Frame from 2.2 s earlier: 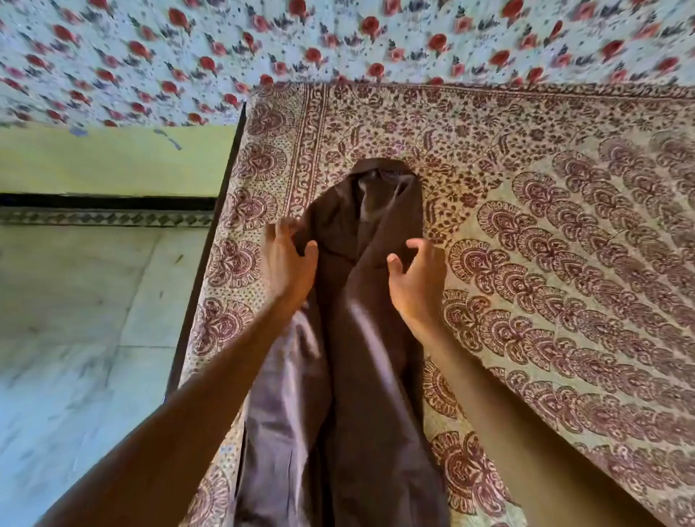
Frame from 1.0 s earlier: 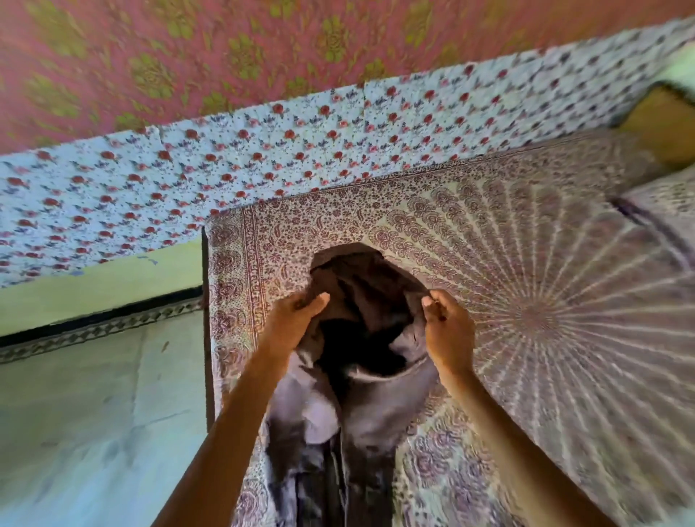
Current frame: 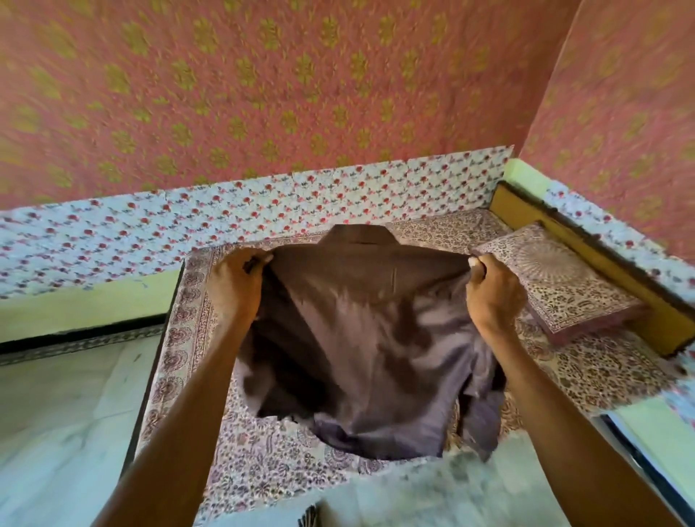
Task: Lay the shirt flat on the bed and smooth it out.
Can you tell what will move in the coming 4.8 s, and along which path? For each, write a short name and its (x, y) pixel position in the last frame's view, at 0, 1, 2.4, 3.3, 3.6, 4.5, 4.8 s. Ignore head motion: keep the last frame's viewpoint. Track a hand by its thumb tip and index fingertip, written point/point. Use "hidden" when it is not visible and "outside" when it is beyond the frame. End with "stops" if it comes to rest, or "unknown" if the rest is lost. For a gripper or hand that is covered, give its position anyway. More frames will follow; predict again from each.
dark brown long-sleeved shirt: (369, 348) (363, 328) (360, 320) (359, 324) (362, 320) (367, 320) (359, 323)
left hand: (269, 252)/(261, 250) (310, 266)/(306, 269) (341, 269)/(332, 282) (345, 276)/(339, 268) (363, 283)/(362, 279) (364, 284)/(364, 276) (325, 274)/(318, 283)
right hand: (481, 263)/(478, 264) (441, 272)/(439, 270) (370, 271)/(376, 280) (364, 273)/(368, 274) (383, 281)/(389, 278) (397, 280)/(396, 275) (342, 284)/(340, 278)

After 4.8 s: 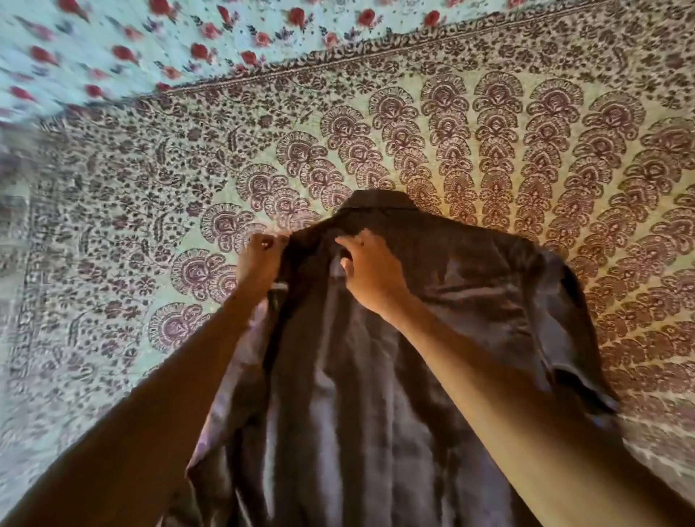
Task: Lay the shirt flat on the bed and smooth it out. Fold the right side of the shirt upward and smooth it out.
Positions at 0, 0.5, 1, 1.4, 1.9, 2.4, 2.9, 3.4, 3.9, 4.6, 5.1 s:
dark brown long-sleeved shirt: (386, 391) (369, 381) (376, 386) (378, 391) (379, 392) (371, 445) (355, 515) outside outside outside outside
left hand: (293, 227)/(282, 243) (272, 216)/(259, 223) (247, 222)/(245, 228) (273, 269)/(267, 243) (241, 285)/(243, 264) (217, 496)/(188, 464) outside outside outside outside outside
right hand: (345, 260)/(340, 238) (310, 252)/(332, 218) (306, 253)/(328, 217) (291, 263)/(305, 230) (294, 265)/(306, 235) (259, 509)/(261, 507) outside outside outside outside outside

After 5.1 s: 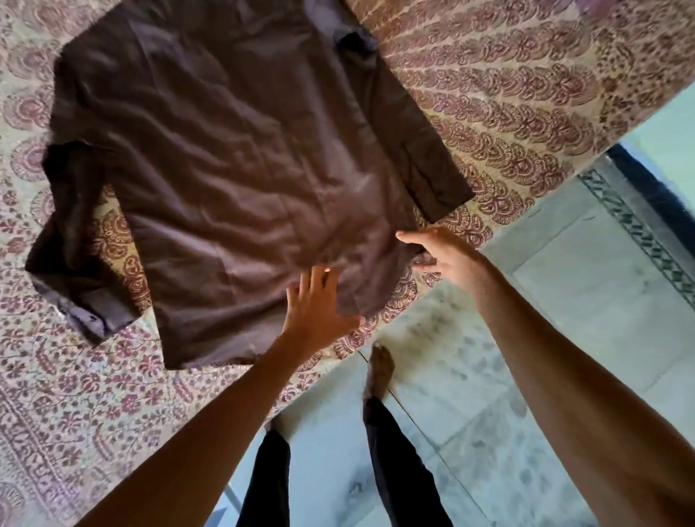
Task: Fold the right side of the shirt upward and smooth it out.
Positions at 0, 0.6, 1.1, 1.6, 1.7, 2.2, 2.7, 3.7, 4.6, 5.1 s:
dark brown long-sleeved shirt: (244, 168) (262, 159) (263, 163) (250, 162) (239, 162) (226, 163) (234, 162) (236, 168) (242, 176) (254, 161)
left hand: (363, 319)/(338, 269) (308, 313)/(317, 285) (322, 323)/(320, 314) (266, 337)/(269, 326) (254, 317)/(258, 307) (249, 316)/(259, 306) (275, 306)/(276, 311) (223, 349)/(233, 318) (295, 333)/(297, 331) (350, 304)/(357, 285)
right hand: (397, 240)/(404, 242) (417, 225)/(420, 230) (405, 270)/(418, 279) (317, 317)/(317, 324) (313, 305)/(310, 314) (318, 290)/(309, 299) (312, 296)/(308, 309) (315, 309)/(331, 318) (371, 307)/(396, 312) (447, 245)/(451, 247)

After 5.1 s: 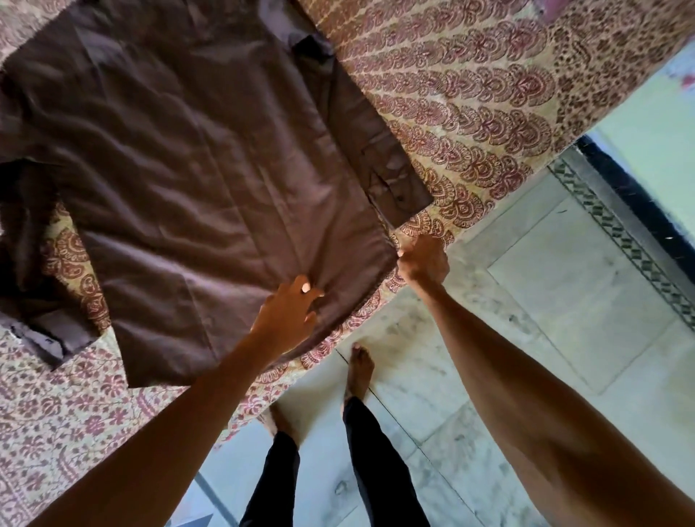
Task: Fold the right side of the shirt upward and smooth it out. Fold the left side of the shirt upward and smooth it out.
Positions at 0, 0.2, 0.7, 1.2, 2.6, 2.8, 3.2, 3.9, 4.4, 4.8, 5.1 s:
dark brown long-sleeved shirt: (206, 174) (204, 170) (198, 157) (206, 95) (216, 73) (201, 101) (186, 91) (262, 21) (230, 59) (207, 154) (193, 165)
left hand: (313, 313)/(320, 293) (311, 291)/(318, 272) (325, 203)/(328, 173) (346, 60)/(340, 33) (298, 2)/outside (295, 24)/outside (301, 36)/outside (403, 20)/outside (355, 36)/(354, 12) (280, 197)/(273, 168) (288, 290)/(300, 258)
right hand: (408, 250)/(413, 252) (387, 238)/(397, 248) (399, 178)/(433, 166) outside outside (355, 11)/outside (300, 17)/outside outside (413, 26)/(411, 15) (316, 161)/(301, 137) (355, 213)/(348, 185)

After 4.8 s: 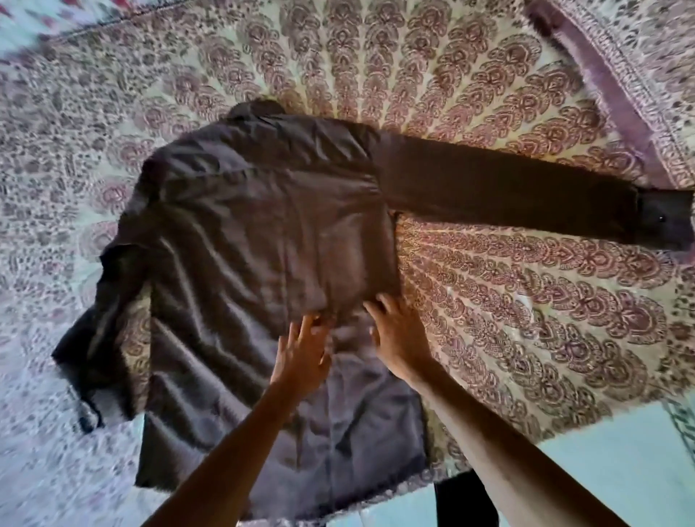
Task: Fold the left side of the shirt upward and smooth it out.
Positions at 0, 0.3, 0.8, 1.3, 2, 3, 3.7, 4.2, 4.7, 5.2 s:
dark brown long-sleeved shirt: (277, 299) (263, 297) (263, 307) (263, 303) (266, 309) (245, 315) (230, 304) (188, 287) (210, 289) (170, 286)
left hand: (328, 359)/(332, 323) (303, 458)/(326, 423) (333, 390)/(336, 365) (335, 363)/(336, 325) (317, 498)/(333, 487) (127, 494)/(145, 473) (106, 264)/(99, 260) (49, 250)/(55, 244) (103, 309)/(106, 302) outside
right hand: (374, 333)/(368, 304) (395, 398)/(398, 365) (387, 314)/(396, 328) (394, 322)/(406, 332) (426, 463)/(437, 448) (180, 385)/(185, 375) (139, 262)/(144, 246) (142, 255)/(139, 232) (148, 252)/(144, 244) (137, 251)/(133, 241)

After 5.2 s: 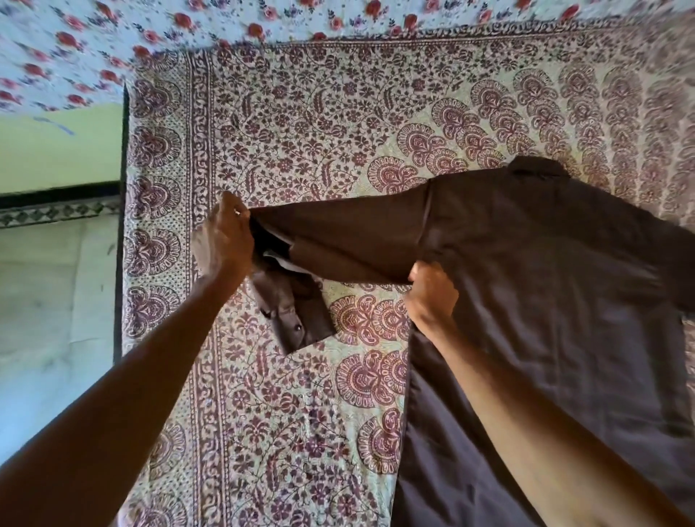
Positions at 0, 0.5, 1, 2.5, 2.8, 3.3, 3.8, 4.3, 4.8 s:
dark brown long-sleeved shirt: (554, 364) (524, 332) (474, 320) (537, 339) (535, 328) (463, 276) (413, 270) (515, 344) (544, 342)
left hand: (240, 209)/(234, 205) (258, 289)/(239, 296) (144, 260)/(137, 246) (367, 230)/(349, 207) (387, 225)/(387, 202) (228, 240)/(203, 223) (182, 261)/(164, 238) (384, 294)/(370, 307) (420, 284)/(415, 303)
right hand: (420, 290)/(411, 277) (326, 281)/(327, 281) (267, 298)/(263, 293) (411, 223)/(425, 199) (413, 220)/(422, 198) (295, 245)/(301, 216) (256, 251)/(257, 220) (419, 225)/(405, 199) (423, 203)/(417, 191)

